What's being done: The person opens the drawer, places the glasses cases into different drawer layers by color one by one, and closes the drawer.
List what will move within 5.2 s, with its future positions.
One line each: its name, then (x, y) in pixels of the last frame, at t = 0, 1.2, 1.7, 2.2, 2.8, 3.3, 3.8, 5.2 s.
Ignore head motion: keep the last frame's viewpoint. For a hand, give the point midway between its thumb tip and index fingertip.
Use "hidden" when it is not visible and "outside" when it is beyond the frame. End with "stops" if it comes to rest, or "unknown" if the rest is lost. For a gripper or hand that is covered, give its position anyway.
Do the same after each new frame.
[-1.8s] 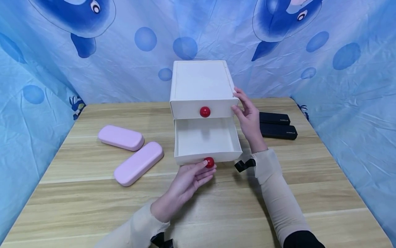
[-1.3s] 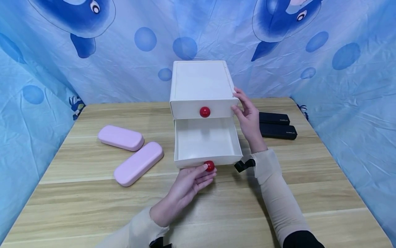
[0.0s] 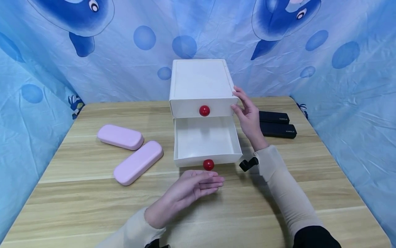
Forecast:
left hand: (214, 176) (152, 139) (123, 133) (108, 147) (109, 160) (112, 165) (113, 168) (116, 174)

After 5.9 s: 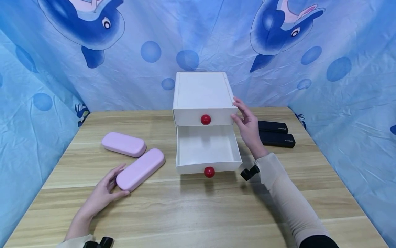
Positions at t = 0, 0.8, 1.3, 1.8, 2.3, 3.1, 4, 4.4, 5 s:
pink glasses case: (140, 169) (140, 168) (140, 168) (139, 167) (139, 167) (134, 164) (139, 151) (155, 146) (178, 143)
left hand: (122, 180) (121, 178) (122, 176) (121, 175) (120, 175) (115, 174) (116, 163) (132, 156) (157, 150)

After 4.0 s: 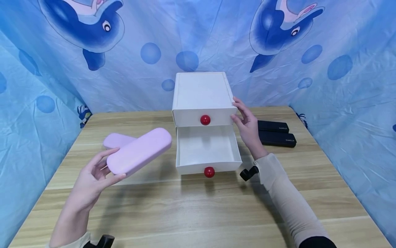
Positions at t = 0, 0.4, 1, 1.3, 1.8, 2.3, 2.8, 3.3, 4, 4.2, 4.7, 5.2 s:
pink glasses case: (139, 152) (155, 147) (177, 144) (188, 144) (195, 142) (200, 141) (203, 140) (205, 139) (206, 138) (207, 138) (207, 137) (206, 135)
left hand: (116, 163) (132, 157) (157, 151) (168, 149) (177, 145) (183, 143) (190, 141) (192, 140) (192, 139) (193, 141) (191, 139) (188, 136)

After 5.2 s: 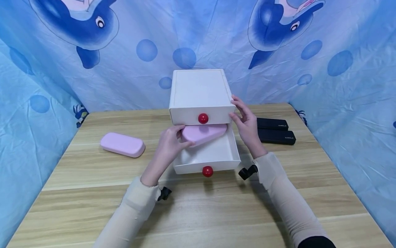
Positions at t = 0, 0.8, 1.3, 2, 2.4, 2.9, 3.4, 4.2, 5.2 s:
left hand: (185, 136) (184, 135) (184, 135) (183, 134) (185, 132) (180, 130) (171, 130) (147, 136) (121, 140)

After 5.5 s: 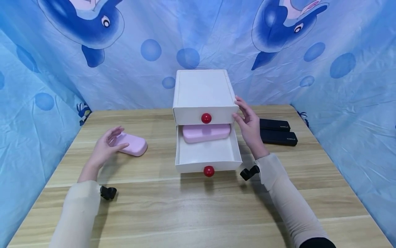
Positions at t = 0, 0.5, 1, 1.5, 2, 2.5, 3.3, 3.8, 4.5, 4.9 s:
left hand: (118, 135) (110, 132) (108, 134) (107, 138) (103, 144) (102, 147) (103, 148) (102, 146) (105, 148) (106, 148)

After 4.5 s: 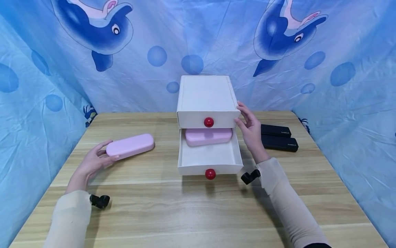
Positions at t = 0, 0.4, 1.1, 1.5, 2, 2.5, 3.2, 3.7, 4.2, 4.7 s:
pink glasses case: (130, 147) (131, 147) (131, 148) (132, 144) (134, 141) (134, 143) (149, 143) (168, 147) (181, 146) (190, 147)
left hand: (110, 148) (112, 149) (112, 150) (113, 148) (112, 145) (109, 147) (122, 148) (143, 148) (157, 146) (166, 146)

